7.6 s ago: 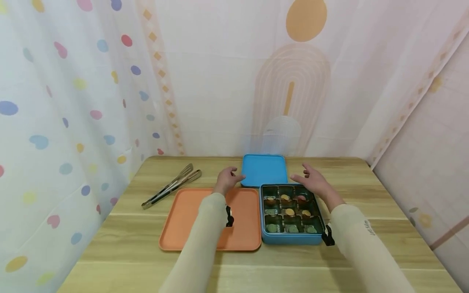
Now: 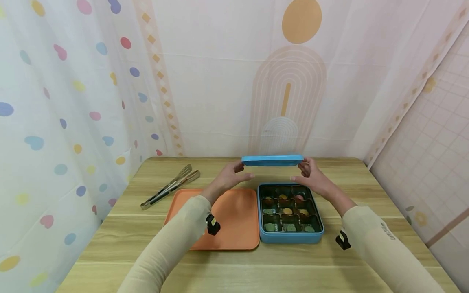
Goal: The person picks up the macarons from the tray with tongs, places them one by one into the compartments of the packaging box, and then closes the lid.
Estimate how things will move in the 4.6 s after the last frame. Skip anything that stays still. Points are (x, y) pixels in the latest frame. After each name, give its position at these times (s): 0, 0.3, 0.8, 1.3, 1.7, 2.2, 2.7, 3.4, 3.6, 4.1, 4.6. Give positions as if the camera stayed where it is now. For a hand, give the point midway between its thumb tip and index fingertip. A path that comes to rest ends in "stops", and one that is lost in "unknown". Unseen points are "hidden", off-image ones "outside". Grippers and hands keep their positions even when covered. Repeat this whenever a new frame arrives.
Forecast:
blue square box lid: (273, 160) (272, 164) (272, 170) (273, 172) (274, 172) (282, 185) (287, 199) (290, 205) stops
left hand: (238, 167) (236, 169) (236, 171) (239, 173) (241, 174) (246, 191) (250, 206) (253, 214) (253, 214) (253, 214) (253, 200)
right hand: (285, 166) (286, 170) (285, 173) (286, 173) (286, 177) (295, 191) (301, 205) (304, 213) (304, 214) (303, 213) (299, 200)

